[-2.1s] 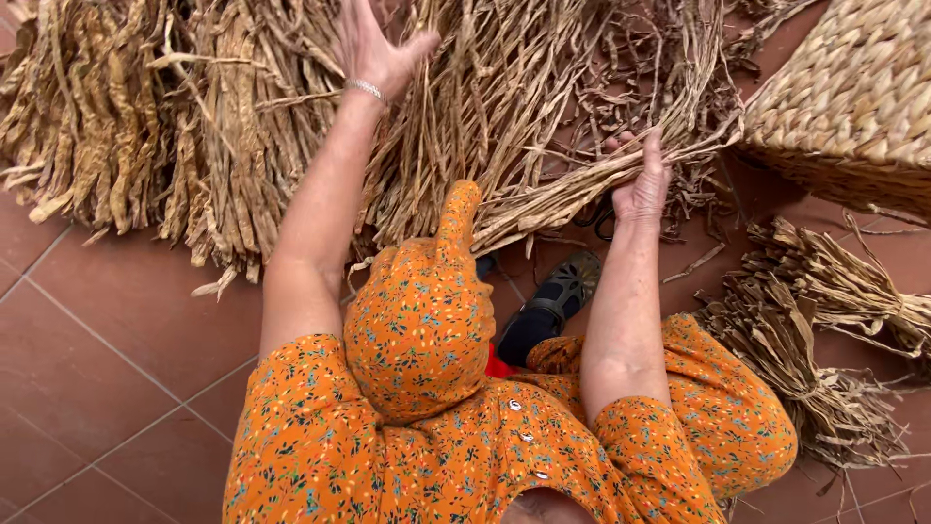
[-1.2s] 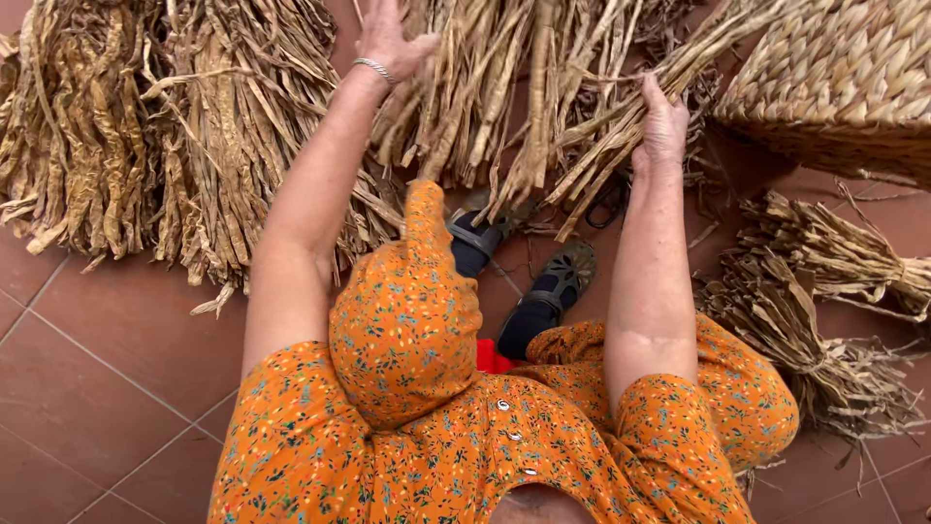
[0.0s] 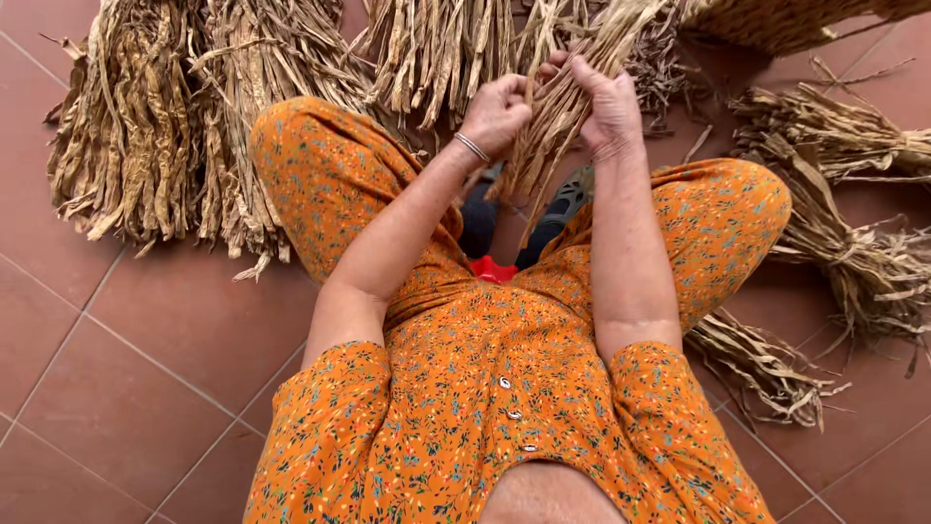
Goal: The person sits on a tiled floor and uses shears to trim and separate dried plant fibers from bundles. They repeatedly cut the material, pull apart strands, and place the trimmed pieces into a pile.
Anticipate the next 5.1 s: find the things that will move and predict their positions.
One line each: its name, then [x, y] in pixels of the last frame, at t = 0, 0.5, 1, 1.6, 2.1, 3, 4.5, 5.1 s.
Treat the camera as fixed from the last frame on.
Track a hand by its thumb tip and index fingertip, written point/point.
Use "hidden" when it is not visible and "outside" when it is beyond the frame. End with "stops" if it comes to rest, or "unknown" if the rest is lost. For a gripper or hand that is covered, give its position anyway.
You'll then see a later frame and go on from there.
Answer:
bunch of dried fiber strands: [589, 70] [605, 92] [617, 80] [594, 81] [595, 80] [592, 87] [437, 43] [544, 60]
left hand: [523, 111]/[536, 89] [509, 137]/[532, 116] [525, 99]/[530, 92] [568, 124]/[561, 105] [563, 107]/[562, 99] [560, 125]/[557, 125] [451, 24]/[451, 37] [562, 87]/[557, 85]
right hand: [575, 58]/[573, 49] [597, 67]/[599, 59] [596, 69]/[604, 52] [586, 68]/[594, 57] [601, 66]/[609, 58] [640, 56]/[613, 47] [687, 64]/[683, 61] [572, 104]/[578, 94]

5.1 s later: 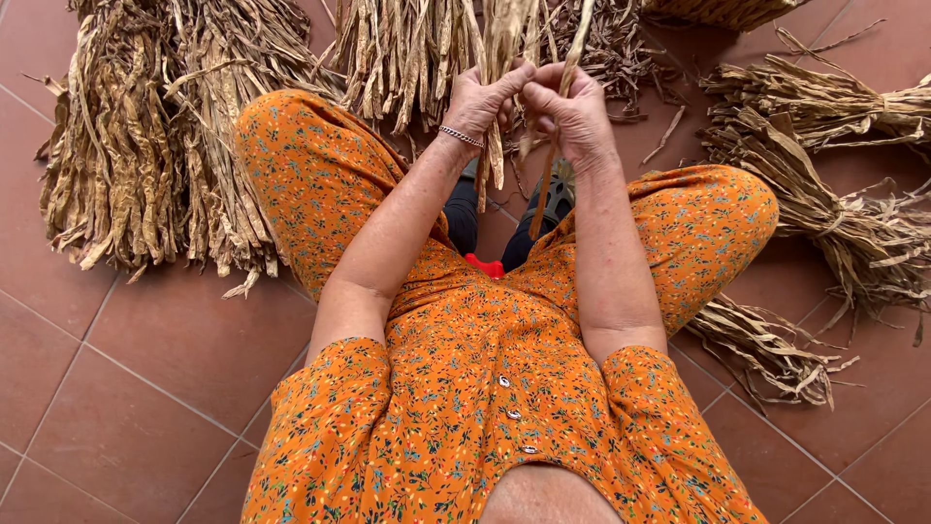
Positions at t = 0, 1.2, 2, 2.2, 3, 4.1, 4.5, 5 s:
bunch of dried fiber strands: [502, 44] [548, 70] [520, 51] [506, 42] [560, 86] [453, 48] [469, 89] [501, 90]
left hand: [522, 69]/[520, 69] [538, 128]/[539, 121] [547, 74]/[545, 72] [540, 74]/[539, 71] [482, 209]/[473, 190] [346, 146]/[342, 164] [409, 145]/[409, 177] [397, 161]/[391, 203]
right hand: [533, 84]/[539, 74] [640, 16]/[598, 14] [587, 118]/[539, 97] [581, 127]/[538, 111] [559, 42]/[551, 53] outside/[643, 6] [490, 63]/[460, 49] [527, 21]/[514, 8]

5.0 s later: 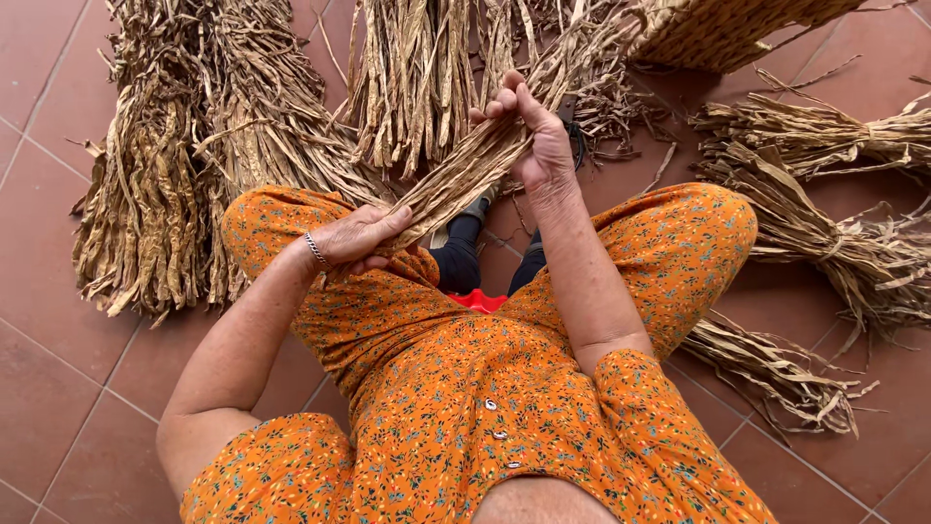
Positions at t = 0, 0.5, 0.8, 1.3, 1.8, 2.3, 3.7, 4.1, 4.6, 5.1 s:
bunch of dried fiber strands: [502, 143] [509, 115] [518, 125] [538, 111] [454, 97] [430, 70] [422, 94] [423, 87] [431, 86] [441, 100]
black-handled metal shears: [569, 124] [569, 124] [567, 108] [564, 90] [562, 79] [571, 67] [578, 142] [592, 139] [557, 143] [585, 147]
left hand: [408, 209]/[403, 248] [354, 161]/[344, 158] [384, 190]/[371, 122] [499, 151]/[502, 120] [458, 91]/[453, 111] [446, 74]/[447, 76] [434, 91]/[431, 108] [435, 89]/[435, 92] [441, 96]/[444, 93] [453, 111]/[456, 109]
right hand: [523, 82]/[511, 71] [595, 59]/[581, 62] [584, 70]/[564, 83] [558, 77]/[542, 82] [539, 115]/[550, 107] [542, 143]/[563, 116] [587, 135]/[545, 132] [587, 142]/[582, 125] [564, 157]/[568, 127] [577, 146]/[556, 150]

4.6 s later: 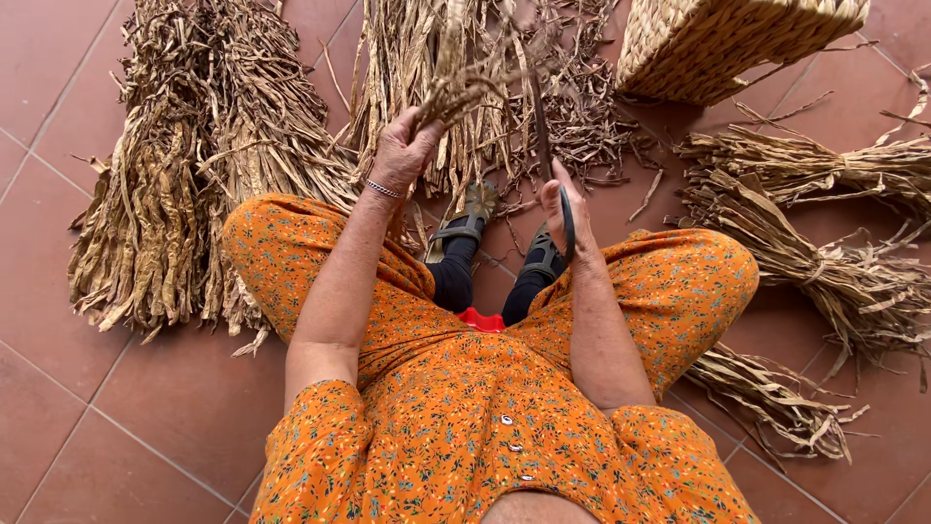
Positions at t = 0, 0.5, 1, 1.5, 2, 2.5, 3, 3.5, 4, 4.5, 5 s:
bunch of dried fiber strands: [429, 114] [438, 127] [426, 117] [431, 123] [434, 130] [436, 134] [446, 151] [450, 145] [456, 153] [459, 153] [445, 136]
black-handled metal shears: [548, 167] [566, 167] [564, 172] [556, 171] [551, 167] [560, 167] [574, 163] [600, 169] [568, 161] [559, 169] [560, 168]
left hand: [438, 123]/[441, 120] [450, 138]/[452, 136] [433, 128]/[438, 128] [439, 135]/[444, 133] [445, 141]/[450, 138] [441, 146]/[449, 143] [448, 164]/[454, 162] [454, 153]/[456, 137] [462, 160]/[465, 139] [465, 161]/[468, 143] [449, 145]/[448, 127]
right hand: [556, 182]/[560, 155] [569, 172]/[548, 176] [570, 180]/[553, 164] [537, 189]/[564, 152] [540, 189]/[551, 170] [579, 180]/[546, 158] [595, 178]/[556, 173] [607, 184]/[576, 163] [546, 184]/[574, 151] [557, 179]/[555, 169] [558, 183]/[568, 155]

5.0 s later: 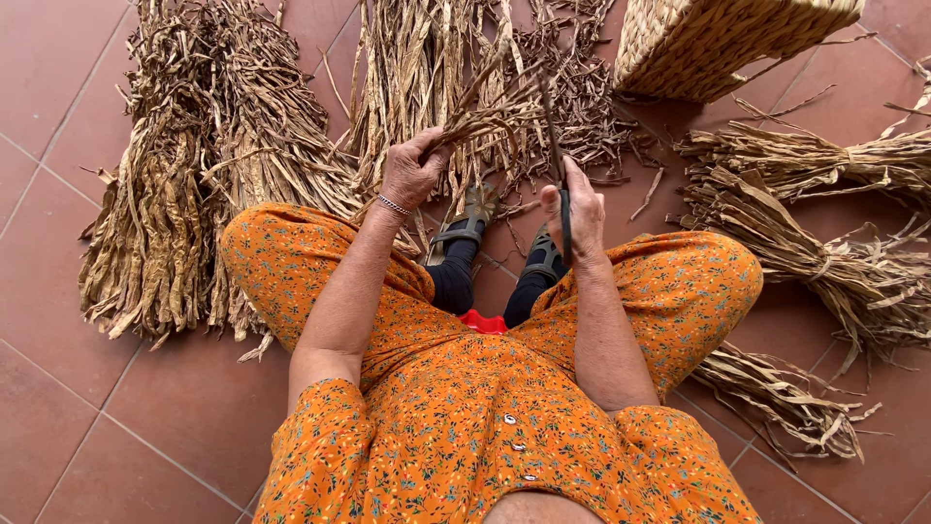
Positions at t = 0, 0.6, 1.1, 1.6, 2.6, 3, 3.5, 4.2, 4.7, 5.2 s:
bunch of dried fiber strands: [444, 138] [441, 146] [430, 160] [396, 112] [415, 115] [432, 117] [451, 127] [462, 141] [399, 110] [408, 121]
black-handled metal shears: [559, 167] [593, 158] [594, 145] [598, 161] [562, 170] [515, 178] [544, 170] [553, 163] [526, 189] [518, 166]
left hand: [448, 148]/[447, 129] [442, 158]/[450, 148] [420, 171]/[427, 174] [401, 108]/[407, 124] [426, 108]/[418, 108] [443, 126]/[434, 121] [455, 135]/[449, 133] [465, 149]/[459, 147] [410, 111]/[414, 124] [416, 124]/[419, 138]
right hand: [556, 182]/[566, 155] [616, 163]/[571, 152] [632, 142]/[568, 144] [603, 176]/[572, 151] [589, 182]/[530, 173] [552, 180]/[489, 183] [560, 173]/[521, 177] [569, 168]/[533, 164] [558, 189]/[508, 193] [548, 157]/[496, 174]

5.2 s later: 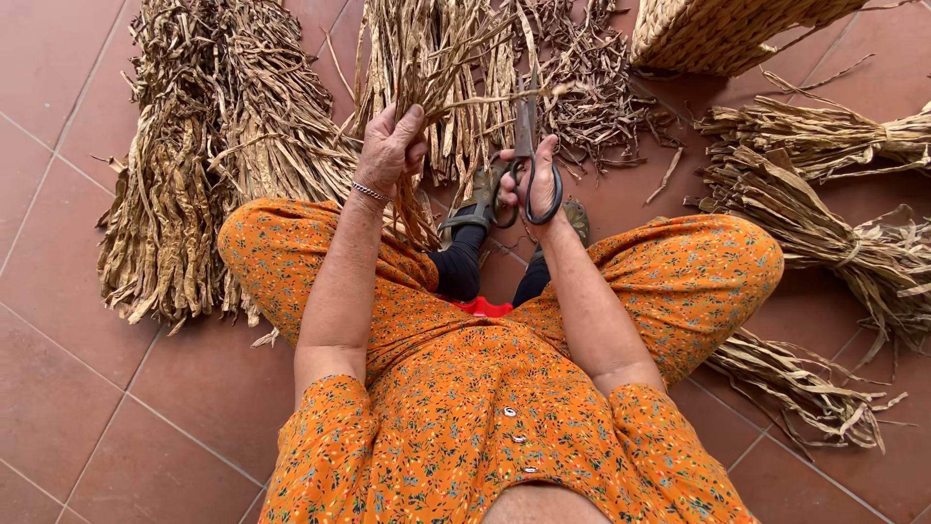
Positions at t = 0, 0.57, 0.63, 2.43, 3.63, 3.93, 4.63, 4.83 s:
bunch of dried fiber strands: [407, 105] [391, 81] [384, 72] [794, 386] [836, 369] stops
black-handled metal shears: [525, 150] [565, 155] [567, 156] [557, 151] stops
loose pile of dried fiber stalks: [433, 76] [433, 76] [433, 76] [433, 76] [433, 76] [433, 76] [433, 76] [430, 29]
left hand: [416, 107]/[420, 122] [412, 79]/[414, 80] [403, 65]/[410, 72] [450, 62]/[453, 52] [419, 70]/[419, 65] [475, 57]/[450, 42] [557, 2]/outside [510, 3]/[494, 1]
right hand: [556, 140]/[502, 158] [540, 159]/[574, 149] [541, 164]/[580, 149] [886, 379]/[876, 367] [772, 313]/[779, 319] [831, 185]/[834, 184] [760, 107]/[761, 105] [770, 105]/[772, 105]

